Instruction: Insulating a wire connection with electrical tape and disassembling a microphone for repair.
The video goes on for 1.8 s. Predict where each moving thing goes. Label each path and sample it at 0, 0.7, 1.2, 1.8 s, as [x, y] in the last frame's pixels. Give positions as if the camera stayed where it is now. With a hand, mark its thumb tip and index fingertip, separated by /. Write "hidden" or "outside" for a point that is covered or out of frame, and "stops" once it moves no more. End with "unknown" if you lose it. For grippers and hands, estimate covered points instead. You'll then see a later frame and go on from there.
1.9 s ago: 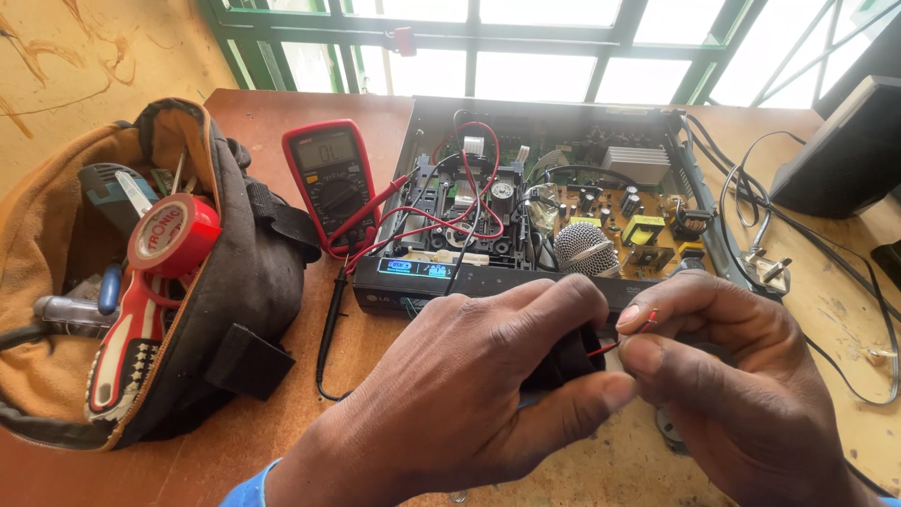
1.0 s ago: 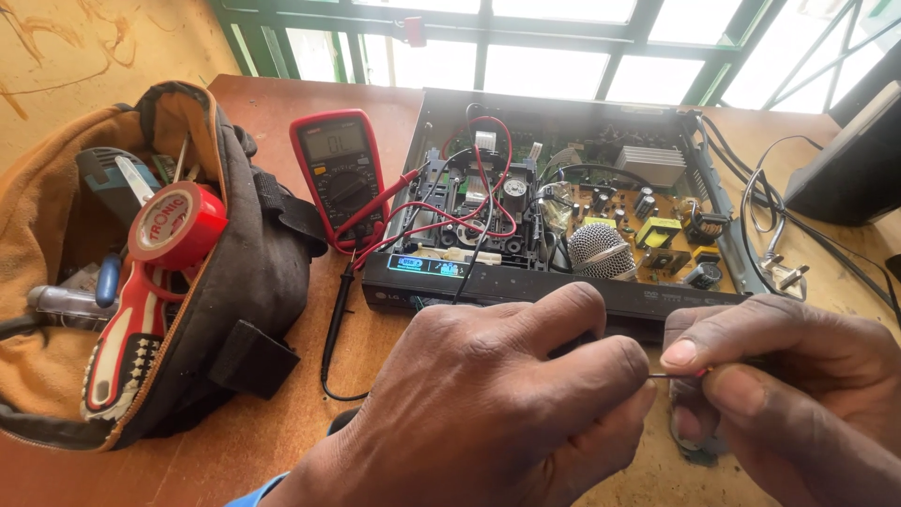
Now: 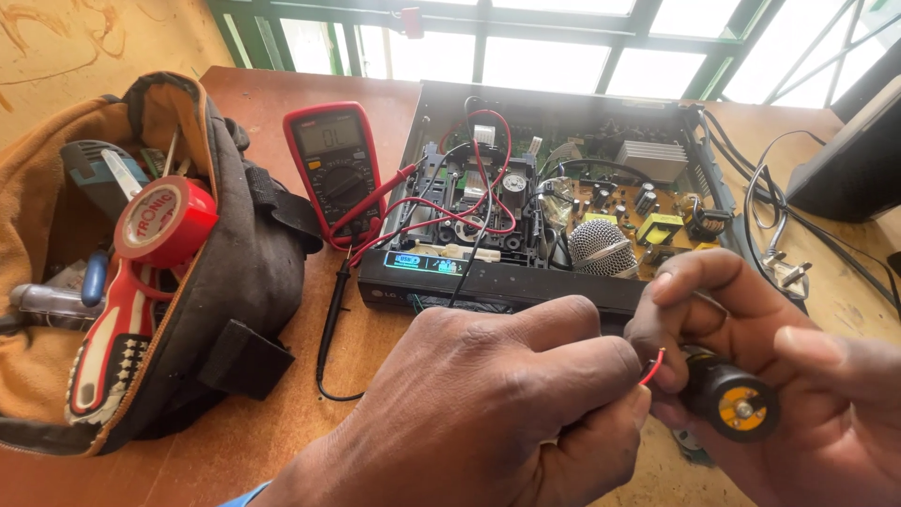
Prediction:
black and yellow microphone capsule: [729, 397] [708, 387] [683, 397] [677, 412]
right hand: [791, 341]/[664, 303] [768, 353]/[655, 303] [738, 404]/[683, 342] [733, 427]/[675, 370]

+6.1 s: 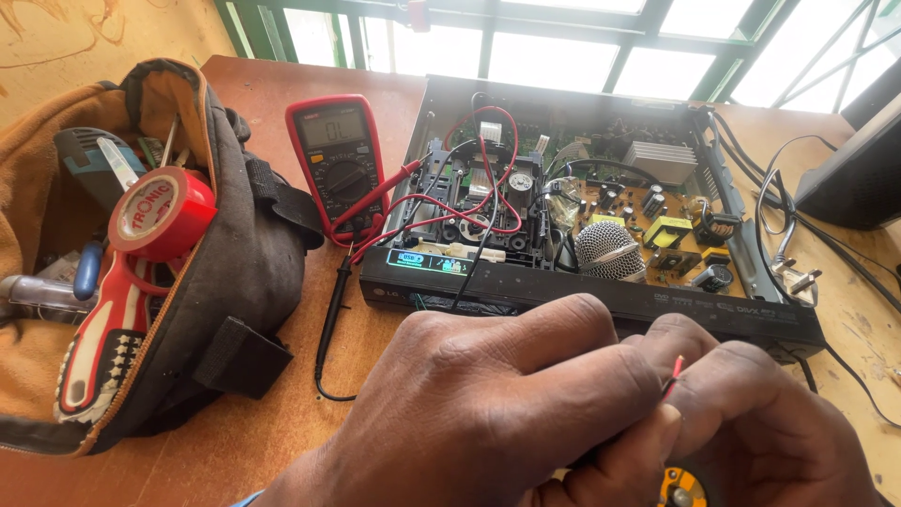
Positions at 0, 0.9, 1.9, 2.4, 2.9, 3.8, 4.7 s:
black microphone handle with red wire: hidden hidden [573, 424] outside outside outside [259, 471]
black and yellow microphone capsule: [681, 489] [675, 498] [637, 449] [623, 454] stops
left hand: [660, 381]/[649, 396] [656, 380]/[634, 412] [631, 375]/[578, 409] [612, 480]/[565, 489] [579, 482]/[549, 483] outside [555, 487]/[519, 494]
right hand: [672, 463]/[667, 456] [653, 490]/[649, 474] [614, 498]/[606, 414] [625, 503]/[626, 404] outside/[628, 396] outside/[632, 495] outside

